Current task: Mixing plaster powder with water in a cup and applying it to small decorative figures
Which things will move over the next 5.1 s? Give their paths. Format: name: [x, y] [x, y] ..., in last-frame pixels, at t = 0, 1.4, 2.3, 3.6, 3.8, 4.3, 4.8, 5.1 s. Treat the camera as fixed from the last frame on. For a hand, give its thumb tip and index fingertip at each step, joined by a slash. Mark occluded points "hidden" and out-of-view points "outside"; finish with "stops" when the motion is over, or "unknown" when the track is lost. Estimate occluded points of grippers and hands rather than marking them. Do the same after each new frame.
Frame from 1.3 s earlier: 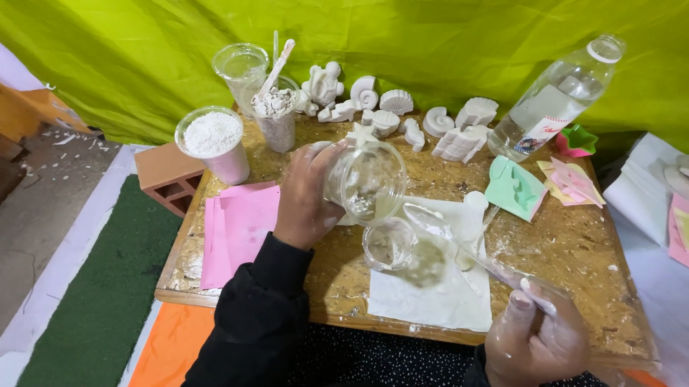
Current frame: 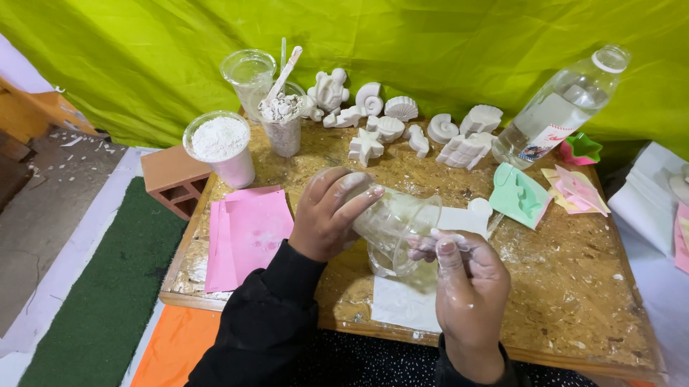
large clear plastic cup with plaster residue: [396, 224] [371, 184] [391, 223] [397, 222] [399, 222] [393, 208] [368, 167] [356, 155]
clear plastic spoon: [415, 239] [434, 273] [430, 247] [411, 246] [412, 237] [427, 213] [463, 222] [458, 241]
left hand: [374, 210]/[375, 190] [362, 190]/[339, 152] [380, 211]/[370, 174] [378, 215]/[373, 186] [366, 205]/[376, 187] [380, 217]/[368, 173] [358, 189]/[333, 150] [356, 182]/[320, 142]
right hand: [443, 246]/[437, 237] [456, 294]/[452, 289] [444, 276]/[440, 271] [425, 256]/[426, 241] [435, 249]/[434, 240] [480, 223]/[479, 216] [529, 235]/[524, 230] [521, 255]/[524, 249]

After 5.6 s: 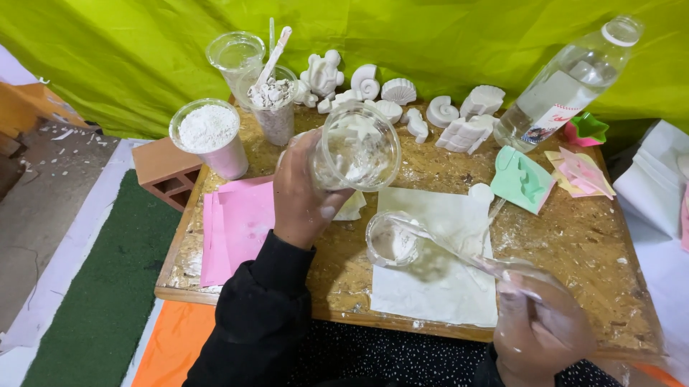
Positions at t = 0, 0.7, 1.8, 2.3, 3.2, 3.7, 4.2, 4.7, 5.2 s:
large clear plastic cup with plaster residue: [356, 149] [384, 213] [348, 144] [375, 173] [276, 142] stops
small clear mixing cup: [393, 240] [393, 240] [393, 240] [393, 240] [393, 240] [393, 240] [393, 240] [457, 168] [455, 163]
clear plastic spoon: [454, 252] hidden [447, 249] [431, 227] [464, 265] [464, 265] [464, 265] hidden hidden
left hand: [354, 181]/[318, 135] [376, 200]/[362, 167] [341, 173]/[312, 130] [356, 201]/[349, 146] [309, 157]/[250, 142] [314, 177]/[248, 147] [404, 284]/[378, 211] [469, 196]/[449, 141] [464, 189]/[445, 139]
right hand: [510, 282]/[515, 278] [409, 258]/[402, 251] [491, 263]/[496, 254] [446, 253]/[465, 222] [493, 240]/[499, 221] [511, 245]/[511, 220] [493, 248]/[486, 220] [572, 89]/[655, 62] [521, 98]/[606, 74]

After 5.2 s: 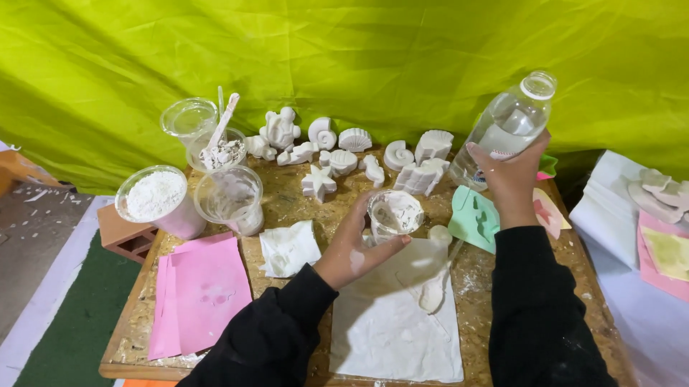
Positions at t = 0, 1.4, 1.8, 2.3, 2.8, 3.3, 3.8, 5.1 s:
small clear mixing cup: [394, 217] [380, 223] [377, 225] [373, 227] [372, 229] [373, 230] [372, 229] [393, 231]
clear plastic water bottle: [503, 131] [463, 173] [457, 181] [455, 181] [453, 180] [451, 181] [446, 182] [503, 136]
left hand: [406, 242]/[385, 192] [396, 256]/[372, 191] [396, 257]/[358, 192] [395, 258]/[356, 199] [394, 260]/[354, 202] [395, 260]/[355, 202] [397, 260]/[356, 200] [407, 262]/[390, 197]
right hand: [462, 145]/[535, 119] [431, 191]/[495, 147] [429, 185]/[489, 156] [442, 185]/[479, 167] [453, 177]/[478, 169] [445, 180]/[477, 167] [434, 194]/[476, 163] [473, 141]/[542, 119]

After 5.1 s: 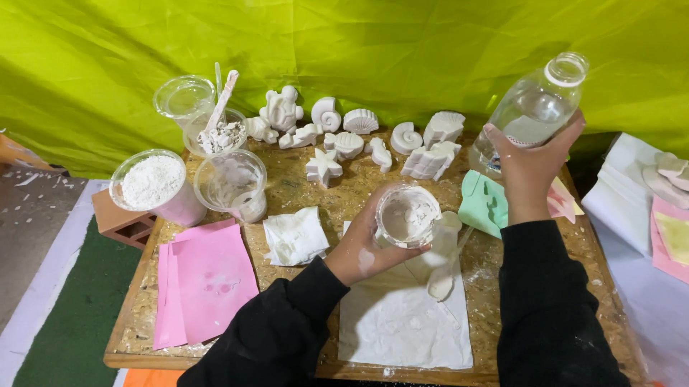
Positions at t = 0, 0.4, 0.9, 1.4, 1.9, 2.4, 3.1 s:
small clear mixing cup: [407, 218] [403, 215] [399, 217] [398, 215] [395, 213] [392, 212] [395, 219]
plaster-coated plastic spoon: [449, 264] [449, 264] [447, 267] [456, 231] [423, 224] [405, 222] [410, 223]
left hand: [421, 251]/[403, 183] [418, 244]/[405, 186] [414, 248]/[399, 187] [410, 240]/[395, 184] [407, 234]/[396, 188] [394, 233]/[388, 186] [391, 233]/[387, 191]
right hand: [490, 123]/[567, 99] [499, 127]/[593, 113] [460, 271]/[446, 265] [494, 246]/[478, 228] [440, 247]/[433, 228] [421, 240]/[407, 226] [430, 240]/[419, 234]

